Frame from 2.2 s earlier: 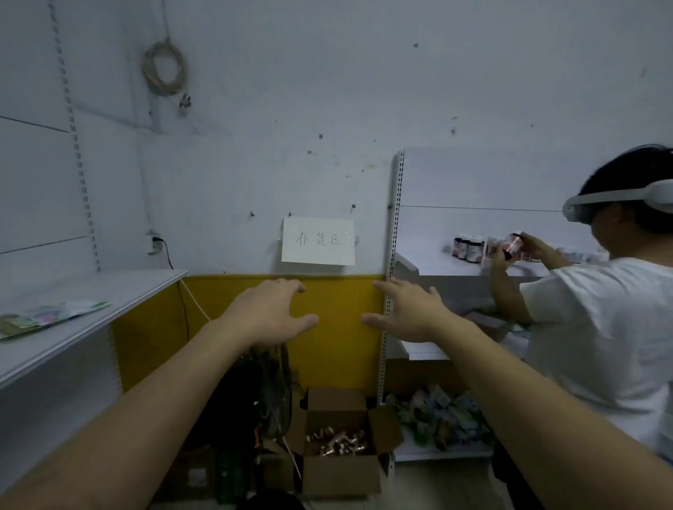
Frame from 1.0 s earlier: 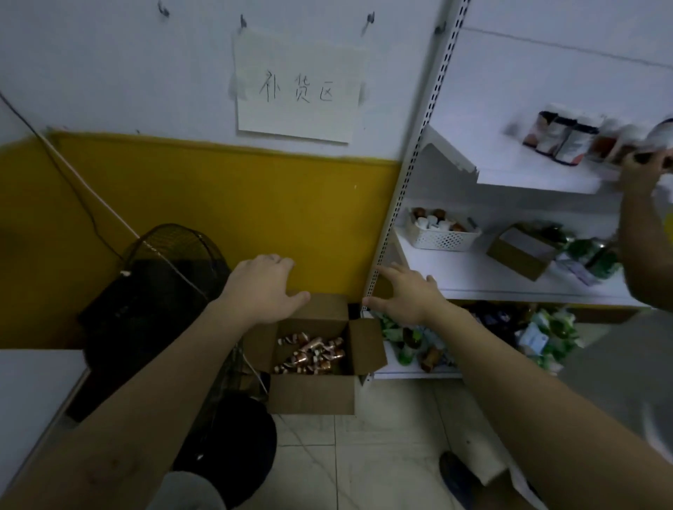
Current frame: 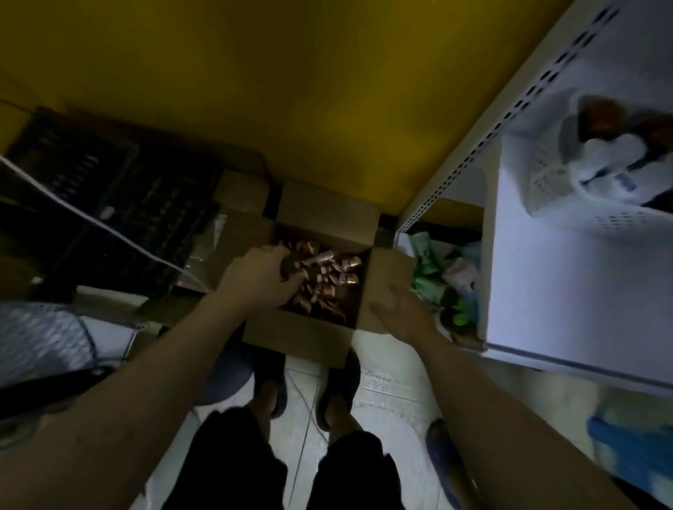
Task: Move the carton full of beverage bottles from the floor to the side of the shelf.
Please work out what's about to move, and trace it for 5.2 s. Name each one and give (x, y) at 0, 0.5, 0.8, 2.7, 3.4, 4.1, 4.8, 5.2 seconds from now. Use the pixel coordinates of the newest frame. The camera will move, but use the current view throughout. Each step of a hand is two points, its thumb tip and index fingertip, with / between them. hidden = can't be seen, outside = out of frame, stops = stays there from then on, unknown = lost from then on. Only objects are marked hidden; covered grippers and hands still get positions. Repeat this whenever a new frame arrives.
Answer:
open cardboard carton: (316, 276) (316, 276) (316, 276) (318, 277) (313, 293) (291, 429) outside outside
brown Nescafe bottle: hidden (299, 269) (299, 269) (291, 263) (261, 300) outside outside outside
brown Nescafe bottle: hidden (331, 292) (331, 292) (322, 287) (329, 346) outside outside outside
brown Nescafe bottle: hidden hidden hidden (294, 283) (273, 336) outside outside outside
brown Nescafe bottle: hidden (323, 280) (323, 280) (313, 275) (309, 318) outside outside outside
brown Nescafe bottle: hidden (321, 255) (321, 255) (313, 251) (304, 267) (229, 465) outside outside
brown Nescafe bottle: hidden (338, 271) (338, 271) (331, 265) (341, 297) outside outside outside
brown Nescafe bottle: hidden (307, 245) (307, 245) (298, 237) (271, 249) (155, 463) outside outside
brown Nescafe bottle: hidden (341, 259) (341, 259) (333, 253) (344, 274) outside outside outside
left hand: (303, 273)/(287, 250) (316, 286)/(314, 283) (327, 294)/(325, 291) (258, 255)/(249, 257) (209, 271)/(195, 279) (44, 490)/(19, 508) outside outside
right hand: (368, 304)/(388, 293) (377, 300)/(403, 294) (383, 299)/(414, 296) (370, 284)/(373, 295) (406, 302)/(416, 309) outside/(450, 508) outside outside

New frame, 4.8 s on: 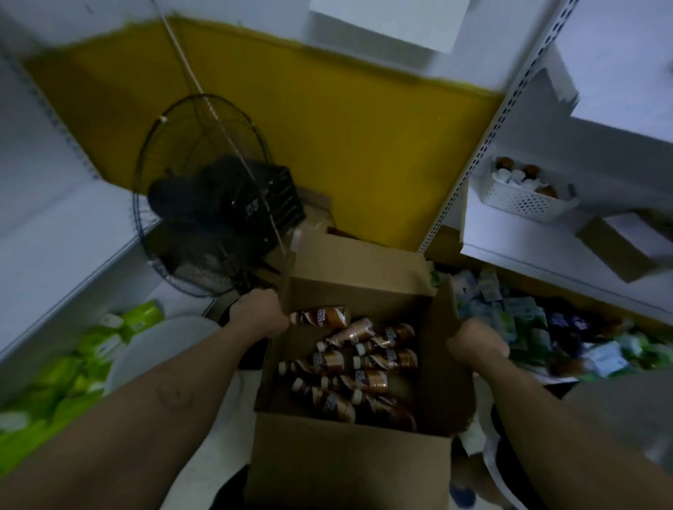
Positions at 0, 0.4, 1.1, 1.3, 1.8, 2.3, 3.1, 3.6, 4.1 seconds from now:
open cardboard carton: (360, 368) (290, 464) outside outside outside outside outside outside outside
brown Nescafe bottle: (316, 365) (237, 498) outside outside outside outside outside outside outside
brown Nescafe bottle: (386, 410) outside outside outside outside outside outside outside outside
brown Nescafe bottle: (328, 403) outside outside outside outside outside outside outside outside
brown Nescafe bottle: (360, 382) (298, 485) outside outside outside outside outside outside outside
brown Nescafe bottle: (349, 334) (273, 431) outside outside outside outside outside outside outside
brown Nescafe bottle: (388, 360) (323, 441) outside outside outside outside outside outside outside
brown Nescafe bottle: (323, 317) (238, 424) outside outside outside outside outside outside outside
brown Nescafe bottle: (388, 339) (317, 416) outside outside outside outside outside outside outside
left hand: (284, 317)/(272, 322) (171, 461)/(153, 450) outside outside outside outside outside outside outside
right hand: (454, 340)/(460, 346) (374, 399)/(383, 403) outside outside outside outside outside outside outside

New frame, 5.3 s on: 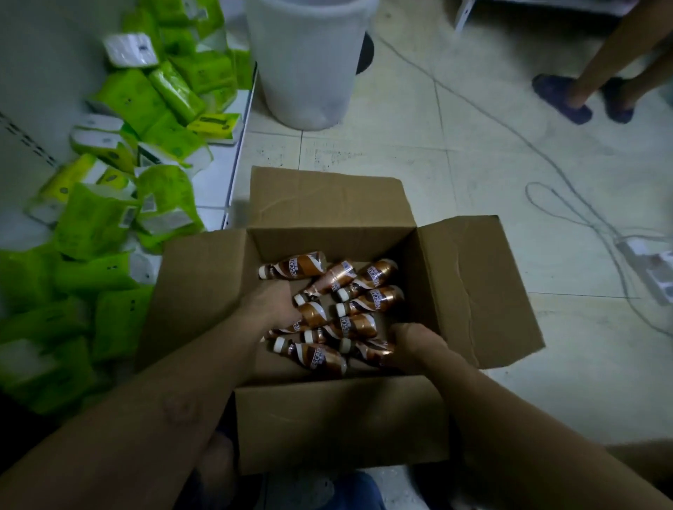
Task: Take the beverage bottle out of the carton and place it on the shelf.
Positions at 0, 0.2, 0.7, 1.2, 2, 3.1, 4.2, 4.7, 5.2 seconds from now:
brown Nescafe bottle: (308, 317) (307, 313) (305, 318) (308, 258) hidden hidden hidden hidden hidden
brown Nescafe bottle: (370, 351) (369, 348) (369, 352) (371, 267) hidden hidden hidden hidden hidden
left hand: (303, 314)/(288, 312) (300, 328)/(291, 316) (298, 334)/(288, 312) (311, 264)/(304, 233) unknown
right hand: (379, 354)/(388, 339) (370, 351)/(381, 332) (381, 358)/(382, 339) (356, 305)/(372, 272) unknown

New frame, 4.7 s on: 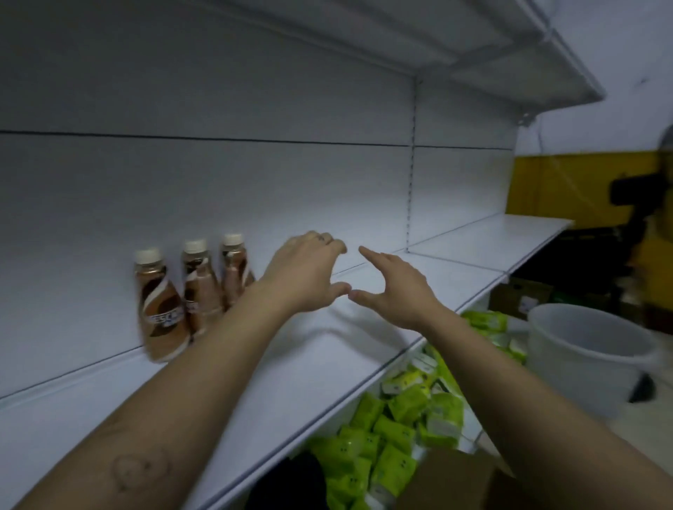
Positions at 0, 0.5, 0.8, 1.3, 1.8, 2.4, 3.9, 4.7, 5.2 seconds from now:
brown Nescafe bottle: outside outside outside outside outside outside (341, 267) (268, 274) (267, 275)
brown Nescafe bottle: outside outside outside outside outside outside (381, 255) (299, 268) (296, 264)
left hand: (355, 283)/(348, 244) (581, 440)/(565, 395) outside/(582, 497) outside outside outside (371, 216)/(350, 213) (289, 232)/(259, 235) (283, 251)/(261, 232)
right hand: (348, 287)/(362, 242) (601, 446)/(629, 398) outside outside outside outside (379, 283)/(379, 260) (298, 288)/(298, 275) (280, 298)/(293, 271)

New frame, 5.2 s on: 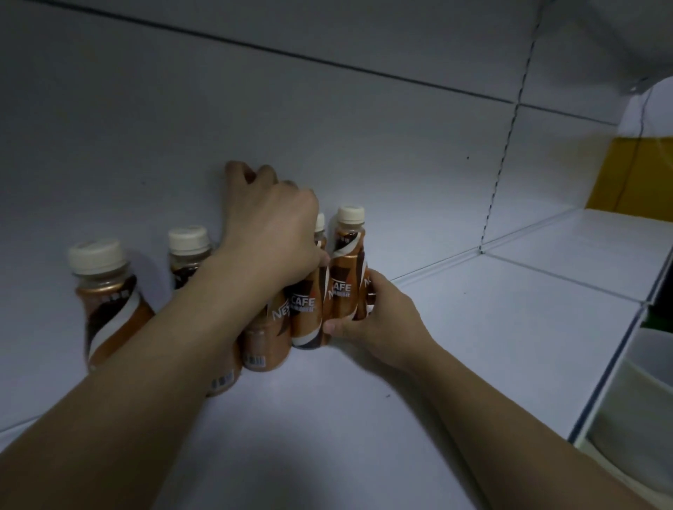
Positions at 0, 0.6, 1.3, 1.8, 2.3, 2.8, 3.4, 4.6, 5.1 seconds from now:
brown Nescafe bottle: (307, 294) (311, 310) (307, 278) stops
brown Nescafe bottle: (347, 271) (382, 281) stops
brown Nescafe bottle: outside outside outside outside outside outside outside outside (592, 313)
brown Nescafe bottle: outside outside outside outside outside outside outside outside (653, 313)
left hand: (331, 252)/(299, 218) (342, 244)/(313, 197) outside outside outside outside outside outside (636, 247)/(641, 224)
right hand: (320, 325)/(341, 281) (336, 321)/(387, 249) outside outside outside outside outside outside (638, 354)/(658, 299)

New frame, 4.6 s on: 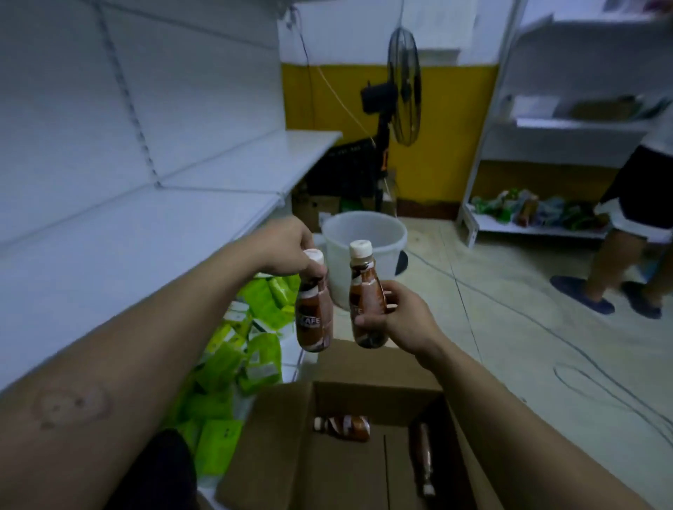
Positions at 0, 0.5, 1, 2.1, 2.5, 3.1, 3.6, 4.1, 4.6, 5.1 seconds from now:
brown Nescafe bottle: (313, 305) (98, 205) outside outside outside outside hidden hidden hidden hidden
brown Nescafe bottle: (367, 298) (183, 191) (2, 223) outside outside outside hidden hidden hidden hidden
brown Nescafe bottle: (345, 427) (345, 427) (345, 427) (345, 427) (345, 427) (345, 427) (345, 427) (345, 427) (343, 424) (349, 443)
left hand: (327, 272)/(313, 266) (100, 130)/(115, 109) outside outside outside (250, 236)/(235, 188) (374, 350)/(361, 317) (374, 432)/(359, 422) (362, 412)/(356, 442) (368, 438)/(355, 453)
right hand: (354, 320)/(366, 288) (170, 231)/(182, 180) outside outside outside/(11, 170) (256, 241)/(273, 173) (394, 369)/(406, 324) (411, 463)/(425, 435) (414, 479)/(438, 465) (405, 474)/(430, 467)

